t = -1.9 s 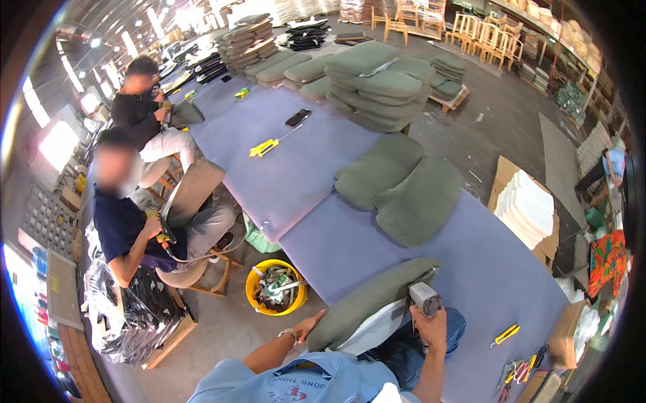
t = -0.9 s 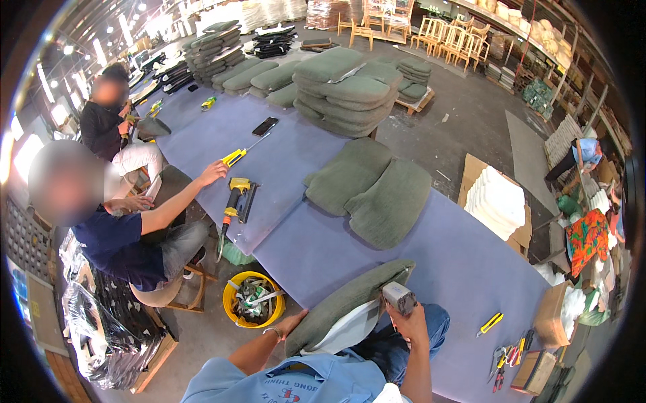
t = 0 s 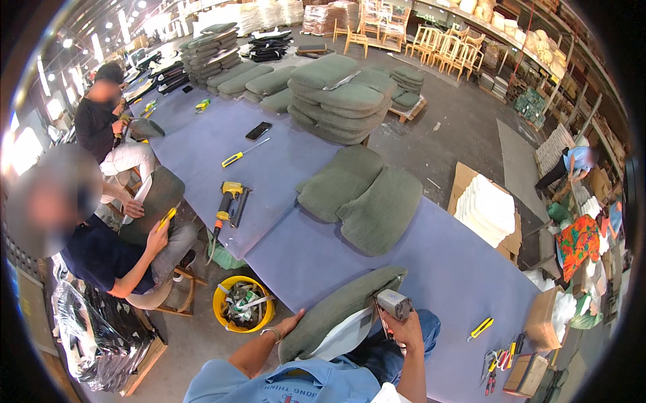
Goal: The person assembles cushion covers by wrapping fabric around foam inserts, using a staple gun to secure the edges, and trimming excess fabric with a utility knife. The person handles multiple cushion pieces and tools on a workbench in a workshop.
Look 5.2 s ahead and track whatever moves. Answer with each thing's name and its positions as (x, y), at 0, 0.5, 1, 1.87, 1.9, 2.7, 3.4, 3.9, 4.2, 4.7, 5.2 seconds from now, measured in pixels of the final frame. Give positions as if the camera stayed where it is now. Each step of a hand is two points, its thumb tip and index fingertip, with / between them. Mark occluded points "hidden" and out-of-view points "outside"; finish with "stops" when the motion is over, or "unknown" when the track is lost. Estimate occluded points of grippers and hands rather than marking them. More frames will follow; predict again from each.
green fabric-covered cushion: (340, 313) (342, 315) (337, 320) (337, 320) (337, 320) (326, 302) (349, 308) (352, 304) stops
silver pneumatic staple gun: (393, 304) (392, 306) (390, 302) (390, 308) (390, 308) (373, 291) (382, 300) (380, 306) (381, 311) (381, 315) (382, 320)
left hand: (303, 310)/(305, 322) (311, 306)/(302, 307) outside/(390, 396) (334, 271)/(334, 267) (332, 280)/(332, 277) (343, 273)/(348, 279) (357, 292)/(353, 277) (353, 301)/(349, 273) (354, 305)/(348, 278) stops
right hand: (384, 313)/(388, 306) (378, 313)/(383, 305) (378, 314)/(385, 305) (380, 319)/(385, 313) (381, 319)/(386, 314) (365, 307)/(372, 299) (375, 309)/(377, 300) (374, 318)/(378, 303) (375, 324)/(378, 306) (376, 330)/(378, 308) (374, 334)/(378, 315)

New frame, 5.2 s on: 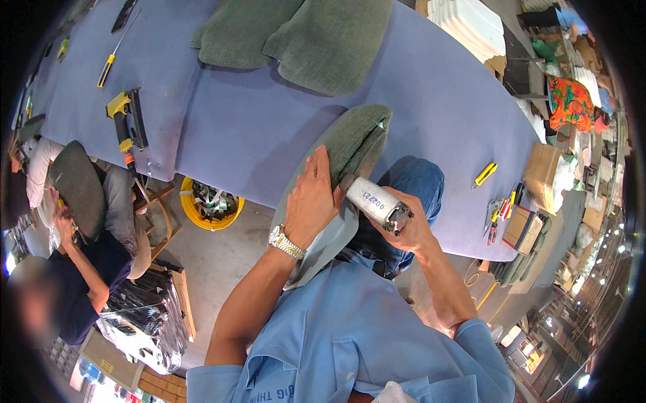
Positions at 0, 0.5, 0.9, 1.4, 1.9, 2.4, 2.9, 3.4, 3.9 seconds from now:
green fabric-covered cushion: (335, 191) (339, 196) (325, 216) hidden hidden outside (378, 321) (352, 209) (339, 183)
silver pneumatic staple gun: (378, 203) (373, 199) (368, 189) (370, 184) (371, 180) (365, 173) (374, 185) (365, 197) (375, 206)
left hand: (331, 189)/(318, 145) (335, 192)/(318, 145) (343, 214)/(328, 159) outside (262, 195)/(260, 191) (284, 204)/(276, 194) (319, 164)/(318, 144) (328, 194)/(303, 159) (334, 201)/(312, 162)
right hand: (371, 226)/(370, 195) (370, 221)/(367, 193) (359, 208)/(360, 187) (359, 195)/(364, 182) (363, 196)/(368, 186) (361, 197)/(372, 176) (365, 204)/(367, 186) (362, 216)/(362, 191) (371, 230)/(366, 199)

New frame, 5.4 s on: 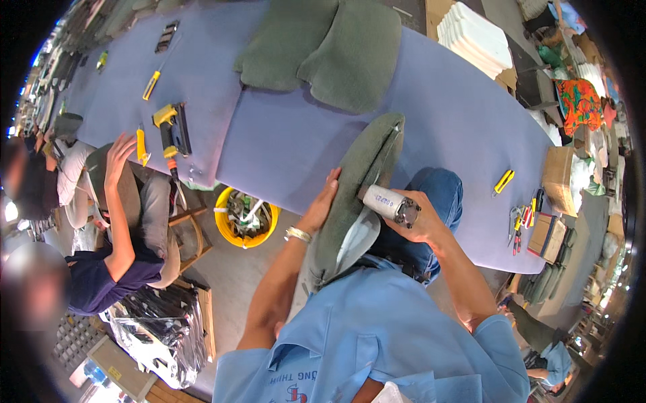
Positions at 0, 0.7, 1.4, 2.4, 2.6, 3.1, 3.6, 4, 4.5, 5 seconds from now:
green fabric-covered cushion: (350, 201) (362, 170) (358, 179) (354, 193) (332, 202) (341, 194) (349, 190) (346, 190) (347, 195) (351, 193)
silver pneumatic staple gun: (389, 205) (389, 219) (390, 230) (388, 229) (385, 227) (384, 229) (385, 238) (383, 243) (381, 249) (377, 241)
left hand: (334, 181)/(336, 165) (356, 218)/(336, 180) (359, 224)/(339, 181) (365, 221)/(346, 174) (336, 204)/(333, 182) (355, 230)/(331, 193) (352, 236)/(332, 197) (353, 234)/(334, 194) (350, 238)/(335, 196) (348, 228)/(326, 192)
right hand: (385, 223)/(381, 202) (390, 241)/(384, 211) (389, 250)/(385, 221) (385, 244)/(382, 224) (384, 244)/(379, 220) (382, 249)/(378, 220) (384, 257)/(378, 228) (382, 262)/(377, 232) (382, 266)/(376, 238) (382, 259)/(379, 231)

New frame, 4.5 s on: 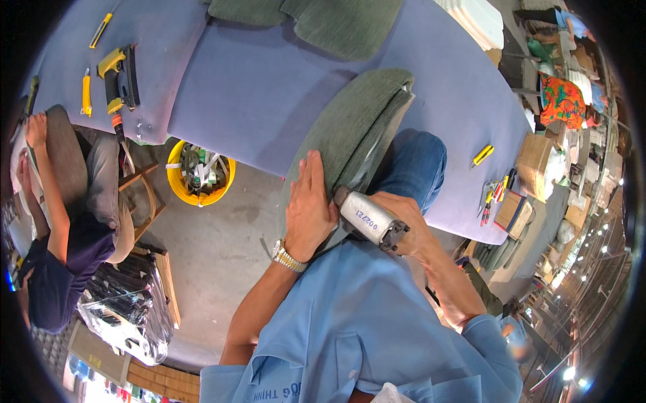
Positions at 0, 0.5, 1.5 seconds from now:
green fabric-covered cushion: (345, 159) (346, 155) (388, 122)
silver pneumatic staple gun: (370, 219) (369, 211) (474, 165)
left hand: (328, 201)/(314, 152) (327, 190)/(303, 147) (398, 80)/(392, 49)
right hand: (370, 238)/(363, 205) (372, 231)/(369, 198) (386, 145)/(383, 139)

